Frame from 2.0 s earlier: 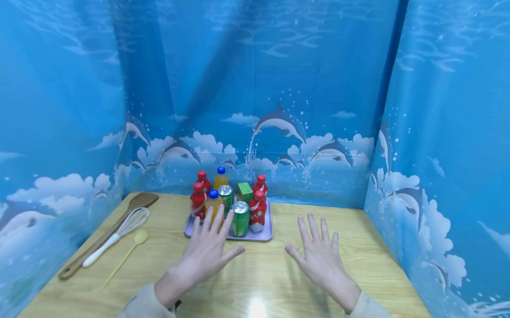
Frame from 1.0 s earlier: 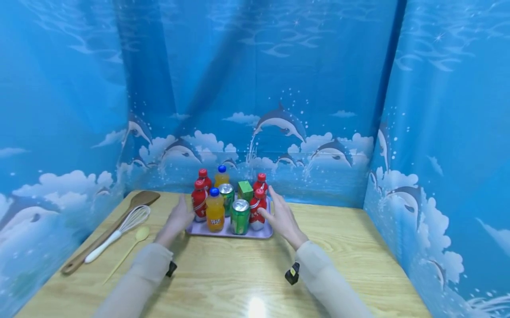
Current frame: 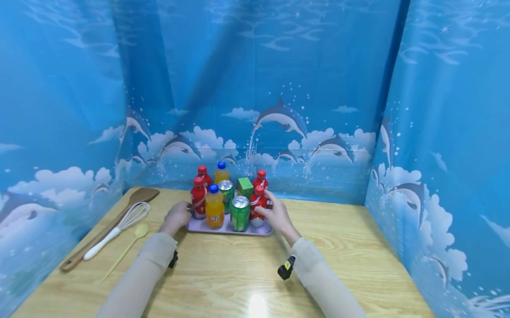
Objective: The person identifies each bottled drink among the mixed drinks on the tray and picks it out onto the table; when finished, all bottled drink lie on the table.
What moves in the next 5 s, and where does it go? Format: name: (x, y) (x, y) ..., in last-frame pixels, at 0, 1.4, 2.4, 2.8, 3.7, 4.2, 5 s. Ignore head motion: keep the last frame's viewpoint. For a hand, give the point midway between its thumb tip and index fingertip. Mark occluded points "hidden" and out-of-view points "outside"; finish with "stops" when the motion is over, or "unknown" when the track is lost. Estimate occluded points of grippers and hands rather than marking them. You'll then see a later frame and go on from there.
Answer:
red bottle with red cap: (257, 206) (275, 191) (284, 188) stops
right hand: (258, 199) (279, 184) (287, 181) (289, 182) (292, 182) (291, 171) (263, 179)

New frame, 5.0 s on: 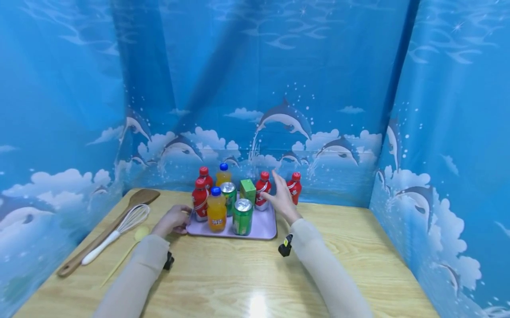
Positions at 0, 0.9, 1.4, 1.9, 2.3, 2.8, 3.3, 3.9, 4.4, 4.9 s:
red bottle with red cap: (263, 191) (263, 192) (265, 191) (267, 189) (274, 186) (284, 186) (297, 185) (312, 183) (317, 186) (316, 190)
right hand: (267, 181) (264, 185) (266, 186) (268, 184) (275, 182) (285, 181) (298, 180) (313, 177) (318, 180) (318, 184)

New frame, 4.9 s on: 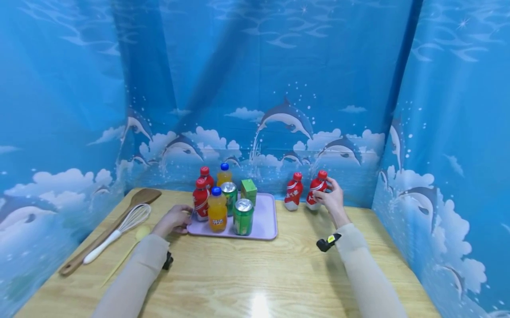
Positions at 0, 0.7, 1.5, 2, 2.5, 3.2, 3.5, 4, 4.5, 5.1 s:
right hand: (319, 184) (319, 187) (326, 184) (302, 180) (264, 184) (231, 191) (223, 194) (215, 197) (214, 200) (209, 196)

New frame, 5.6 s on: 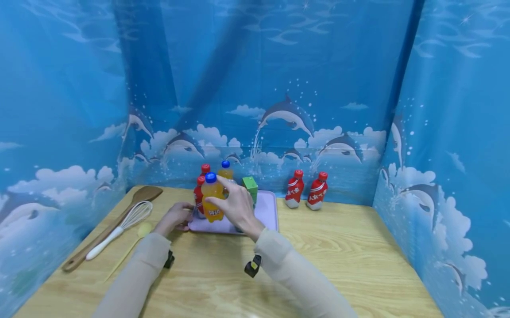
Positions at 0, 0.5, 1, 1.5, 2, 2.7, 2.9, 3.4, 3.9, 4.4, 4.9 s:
orange soda bottle with blue cap: (213, 198) (217, 195) (220, 195) (241, 189) (277, 186) (319, 188) (327, 190) (336, 192) (340, 193) stops
right hand: (209, 187) (214, 182) (219, 181) (243, 174) (280, 172) (325, 175) (332, 177) (341, 179) (344, 182) stops

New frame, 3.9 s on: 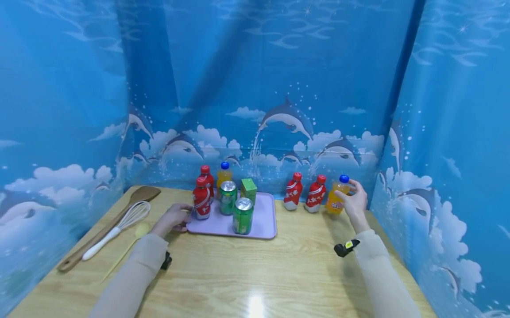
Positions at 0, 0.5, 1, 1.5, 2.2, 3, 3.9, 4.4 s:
right hand: (342, 185) (344, 186) (345, 188) (347, 188) (317, 168) (244, 174) (209, 184) (201, 189)

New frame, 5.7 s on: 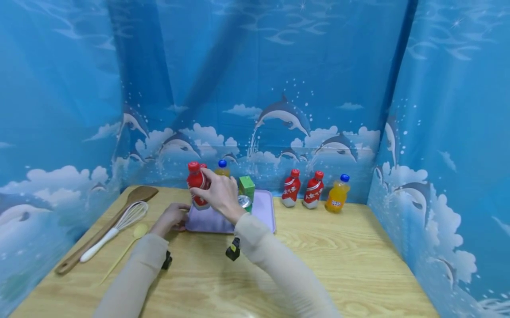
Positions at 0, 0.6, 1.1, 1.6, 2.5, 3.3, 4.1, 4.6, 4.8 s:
red bottle with red cap: (198, 185) (215, 174) (240, 172) (278, 176) (302, 194) (303, 201) stops
right hand: (194, 178) (213, 167) (239, 165) (278, 168) (304, 186) (306, 194) (305, 191) (271, 174) (247, 174)

